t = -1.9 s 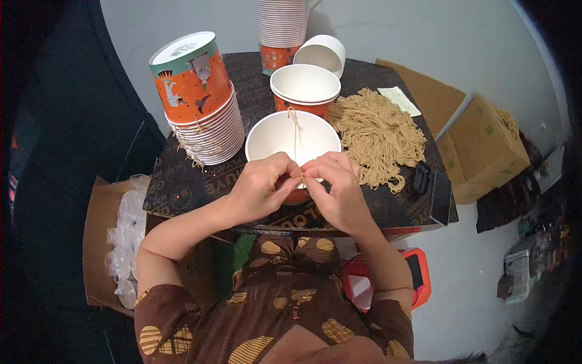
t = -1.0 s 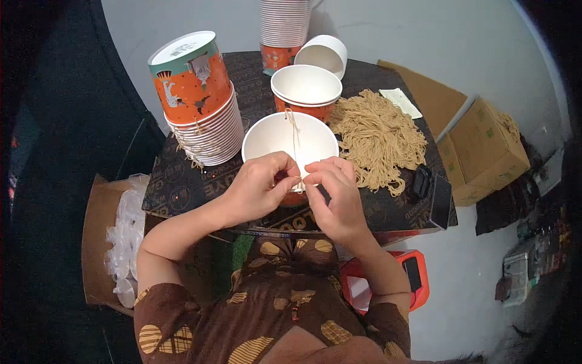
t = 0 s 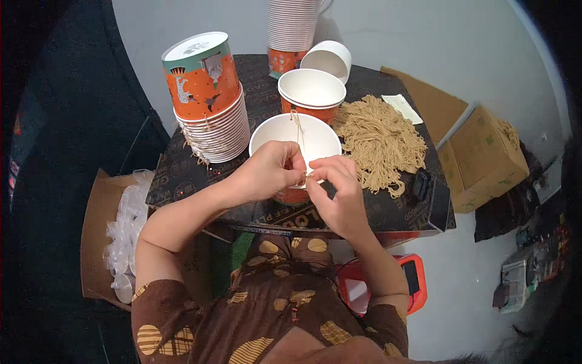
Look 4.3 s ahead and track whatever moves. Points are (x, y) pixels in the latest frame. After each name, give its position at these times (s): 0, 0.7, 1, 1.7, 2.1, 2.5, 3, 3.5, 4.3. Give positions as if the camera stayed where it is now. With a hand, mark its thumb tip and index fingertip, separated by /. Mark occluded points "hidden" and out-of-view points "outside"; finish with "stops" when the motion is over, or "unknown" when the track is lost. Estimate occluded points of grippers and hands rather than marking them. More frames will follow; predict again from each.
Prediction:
orange and teal paper bucket: (295, 151) (295, 152) (296, 153) (294, 154) (294, 165) stops
piece of tan twine: (300, 142) (300, 140) (302, 140) (302, 141) (316, 178) (318, 180) (320, 180) (319, 189) (318, 178)
left hand: (303, 178)/(297, 176) (306, 170)/(297, 169) (307, 180)/(299, 174) (307, 178)/(307, 176) (308, 181)/(312, 175) (308, 184)/(314, 181) (313, 188)/(314, 191) (319, 192)/(306, 198) (309, 200)/(307, 197)
right hand: (312, 183)/(315, 178) (314, 178)/(317, 174) (315, 176)/(317, 174) (320, 174)/(322, 172) (321, 173)/(323, 171) (324, 172)/(324, 171) (326, 183)/(329, 180) (328, 192)/(332, 188) (327, 187)/(325, 179)

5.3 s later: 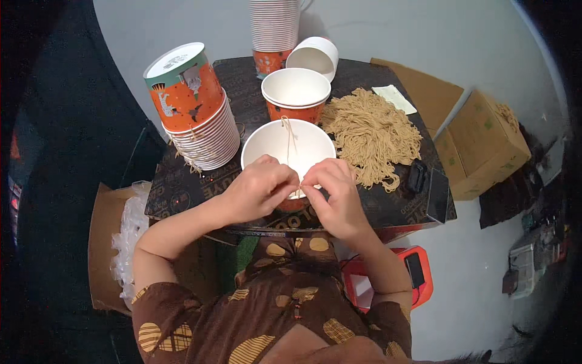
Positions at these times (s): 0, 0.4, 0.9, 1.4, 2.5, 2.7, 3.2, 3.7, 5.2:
piece of tan twine: (289, 153) (287, 149) (296, 170) (294, 169) (294, 148) (299, 149) (305, 150) (304, 151) (295, 160)
left hand: (294, 188)/(292, 184) (291, 183)/(291, 182) (292, 173)/(290, 170) (281, 171)/(268, 174) (285, 183)/(282, 182) (282, 188)/(279, 184) (283, 192)/(280, 188) (283, 191)/(279, 188) (281, 196)/(278, 195)
right hand: (304, 190)/(306, 187) (307, 200)/(309, 195) (308, 212)/(308, 205) (304, 205)/(305, 200) (302, 190)/(303, 184) (296, 188)/(299, 184) (298, 185)/(301, 180) (295, 193)/(297, 190) (311, 180)/(309, 175)

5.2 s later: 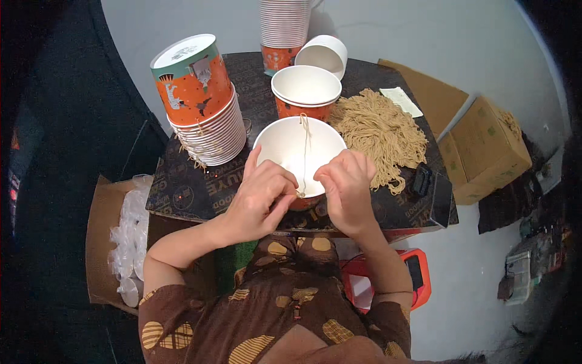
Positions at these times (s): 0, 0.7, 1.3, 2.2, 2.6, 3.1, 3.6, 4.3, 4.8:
orange and teal paper bucket: (300, 159) (298, 159) (297, 159) (193, 205) (101, 101) (161, 42) (181, 58) (190, 80) (190, 80)
orange and teal paper bucket: (306, 86) (306, 86) (306, 86) (306, 86) (306, 86) (306, 86) (306, 86) (306, 86) (315, 101)
orange and teal paper bucket: (305, 109) (305, 109) (305, 109) (305, 109) (305, 109) (305, 109) (305, 109) (305, 109) (318, 131)
piece of tan twine: (305, 159) (311, 150) (321, 157) (187, 136) (146, 132) hidden hidden hidden hidden
left hand: (289, 196)/(287, 195) (287, 200)/(285, 197) (283, 203)/(279, 199) (171, 190)/(170, 189) (121, 78)/(121, 83) (206, 46)/(204, 44) (203, 21)/(184, 6) (255, 85)/(259, 67) (294, 124)/(298, 122)
right hand: (320, 180)/(319, 175) (307, 187)/(309, 184) (320, 173)/(324, 170) (376, 207)/(374, 195) stops

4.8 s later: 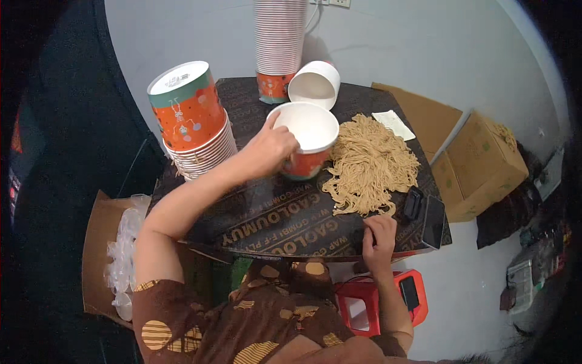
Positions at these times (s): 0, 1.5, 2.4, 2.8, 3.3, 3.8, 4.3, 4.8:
orange and teal paper bucket: (304, 130) (284, 177) (290, 211) (292, 213) (311, 196) (286, 159) (291, 124) (291, 124)
orange and teal paper bucket: (304, 161) (286, 220) (260, 225) (267, 219) (240, 216) (208, 207) (211, 198) (269, 188)
left hand: (285, 151)/(289, 150) (275, 203)/(270, 168) (280, 228)/(276, 156) (307, 228)/(298, 164) (275, 219)/(271, 160) (237, 223)/(234, 176) (224, 227)/(225, 204) (250, 225)/(233, 210)
right hand: (369, 228)/(368, 221) (320, 207)/(319, 189) (285, 252)/(288, 248) (307, 234)/(303, 239) (353, 208)/(348, 219) (305, 178)/(301, 167) (366, 176)/(367, 168) (377, 207)/(378, 205)

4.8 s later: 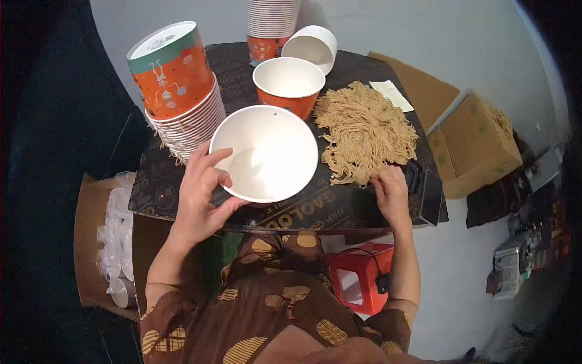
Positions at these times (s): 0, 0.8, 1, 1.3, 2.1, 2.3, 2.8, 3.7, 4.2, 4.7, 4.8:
orange and teal paper bucket: (264, 157) (278, 160) (278, 160) (278, 160) (280, 153) stops
piece of tan twine: hidden hidden hidden hidden (343, 186) (329, 202) (331, 221) (312, 201) (305, 190) (301, 184) (302, 181)
left hand: (243, 197)/(224, 182) (218, 194)/(215, 176) (219, 195)/(219, 180) (220, 194)/(221, 185) (255, 192)/(261, 175) (254, 191)/(258, 179) (300, 233)/(298, 229) (267, 198)/(267, 201) (255, 186)/(254, 191) (286, 167)/(303, 153) (292, 171)/(307, 162)
right hand: (376, 179)/(377, 177) (372, 173)/(371, 170) (372, 164)/(371, 164) (362, 160)/(366, 158) (347, 191)/(350, 190) (333, 205)/(335, 205) (338, 220)/(339, 220) (312, 207)/(317, 213) (303, 196)/(311, 202) (300, 190)/(307, 194) (300, 188)/(306, 191)

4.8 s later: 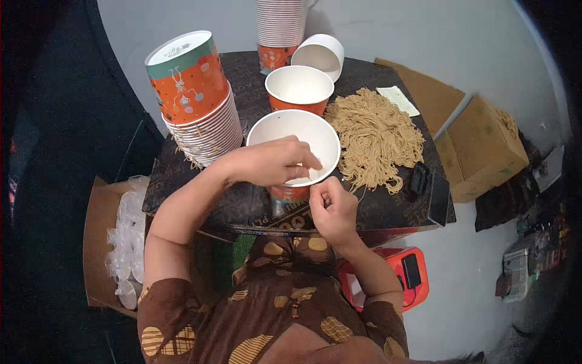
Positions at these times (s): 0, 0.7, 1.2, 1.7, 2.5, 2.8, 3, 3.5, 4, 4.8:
orange and teal paper bucket: (293, 155) (290, 150) (281, 143) (291, 146) (289, 146) (284, 145) (284, 146) (285, 148) (290, 146) (291, 147)
piece of tan twine: (313, 184) (314, 178) (308, 169) (315, 155) (319, 159) (319, 157) (320, 157) (312, 163) (308, 170) (306, 169)
left hand: (303, 173)/(318, 165) (303, 171)/(293, 174) (309, 159)/(304, 164) (317, 169)/(311, 169) (316, 166)/(311, 167) (312, 164)/(309, 163) (310, 169)/(307, 165) (302, 170)/(301, 163) (302, 172)/(299, 167) (301, 156)/(297, 156)
right hand: (310, 191)/(317, 194) (314, 184)/(321, 177) (309, 174)/(312, 172) (322, 157)/(323, 153) (320, 167)/(323, 163) (318, 172)/(321, 169) (320, 172)/(322, 165) (319, 165)/(315, 158) (312, 171)/(310, 166) (306, 191)/(308, 187)

